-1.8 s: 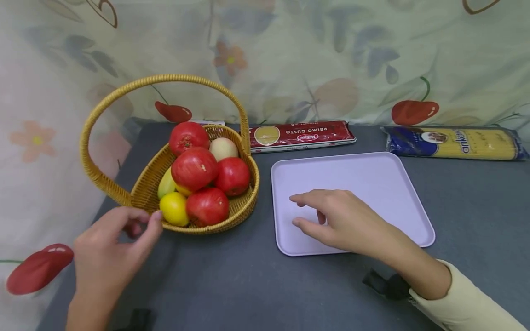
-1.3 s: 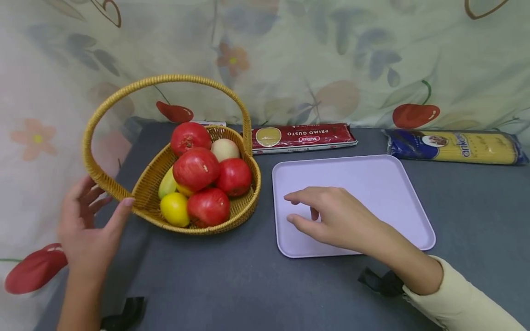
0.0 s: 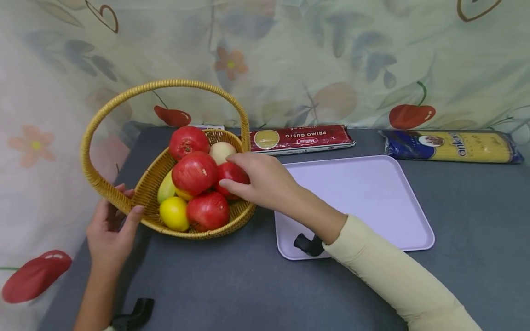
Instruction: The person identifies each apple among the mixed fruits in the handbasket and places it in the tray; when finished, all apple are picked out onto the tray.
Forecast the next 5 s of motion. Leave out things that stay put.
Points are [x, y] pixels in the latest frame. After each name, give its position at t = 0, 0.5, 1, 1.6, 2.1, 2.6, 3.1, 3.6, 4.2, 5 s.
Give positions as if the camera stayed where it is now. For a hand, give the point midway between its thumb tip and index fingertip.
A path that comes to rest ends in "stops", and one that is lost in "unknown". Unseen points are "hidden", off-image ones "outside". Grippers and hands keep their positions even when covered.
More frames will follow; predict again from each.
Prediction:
red apple: [195, 172] [192, 173] [191, 175] [192, 178] [192, 180] [195, 179] [197, 181] [200, 183] [213, 192] [273, 159]
right hand: [226, 174] [192, 173] [189, 173] [194, 179] [197, 186] [199, 188] [204, 192] [203, 195] [220, 210] [275, 172]

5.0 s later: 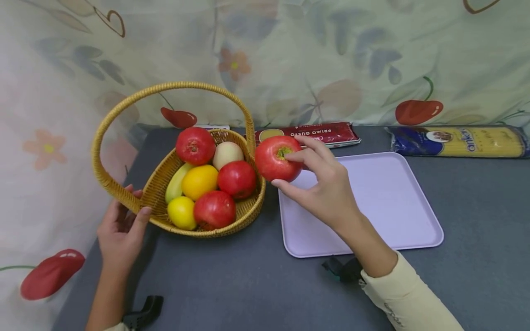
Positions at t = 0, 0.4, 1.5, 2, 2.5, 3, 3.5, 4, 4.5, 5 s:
red apple: [278, 158] [299, 156] [295, 170] stops
red apple: [195, 146] [195, 146] [195, 146] [195, 146] [195, 146] [195, 146] [190, 145] [189, 149] [195, 152] [197, 157]
right hand: [280, 171] [297, 165] [298, 171] [274, 167] [211, 157] [188, 154] [187, 159] [185, 155] [193, 155] [193, 163]

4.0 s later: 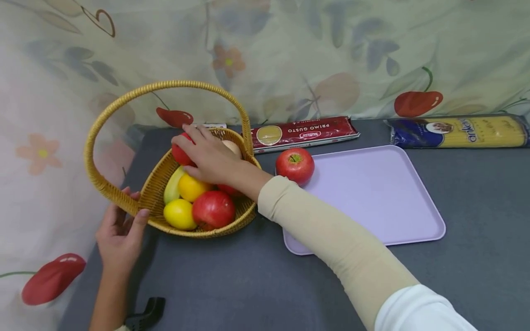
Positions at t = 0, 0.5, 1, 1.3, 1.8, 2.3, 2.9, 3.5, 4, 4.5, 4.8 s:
red apple: [184, 150] [189, 152] [191, 158] [190, 166] [187, 179] [186, 183] [191, 186] [205, 192] [212, 194] [226, 194] [238, 191]
right hand: [182, 155] [189, 155] [189, 163] [188, 167] [187, 181] [188, 182] [192, 185] [206, 188] [214, 190] [226, 190] [239, 186]

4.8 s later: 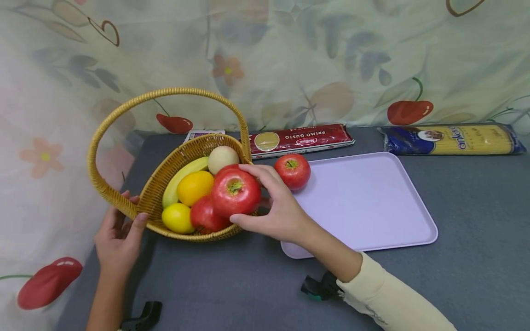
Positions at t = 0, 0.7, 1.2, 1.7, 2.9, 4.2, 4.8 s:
red apple: [236, 193] [283, 161] [329, 140] [330, 165] stops
right hand: [237, 190] [283, 160] [328, 137] [329, 159] [326, 163] [206, 221] [202, 218]

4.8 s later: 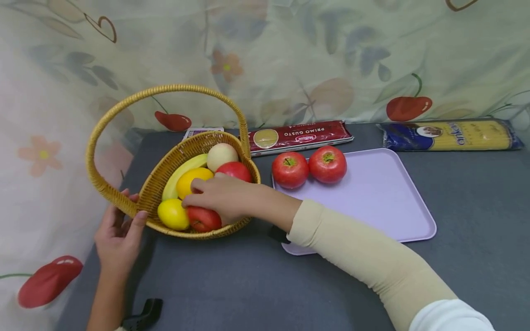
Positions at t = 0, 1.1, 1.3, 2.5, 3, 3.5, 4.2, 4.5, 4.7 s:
red apple: [205, 214] [208, 218] [217, 221] [336, 134] [362, 131] [365, 156] stops
right hand: [202, 215] [211, 216] [221, 220] [337, 133] [362, 130] [364, 153] [337, 152] [273, 187] [238, 195]

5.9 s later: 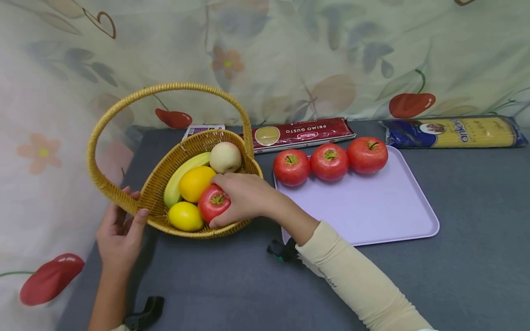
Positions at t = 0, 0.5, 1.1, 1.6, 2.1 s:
red apple: [215, 203] [215, 198] [244, 181] [282, 186] [302, 191]
right hand: [213, 202] [212, 195] [245, 175] [282, 180] [300, 186]

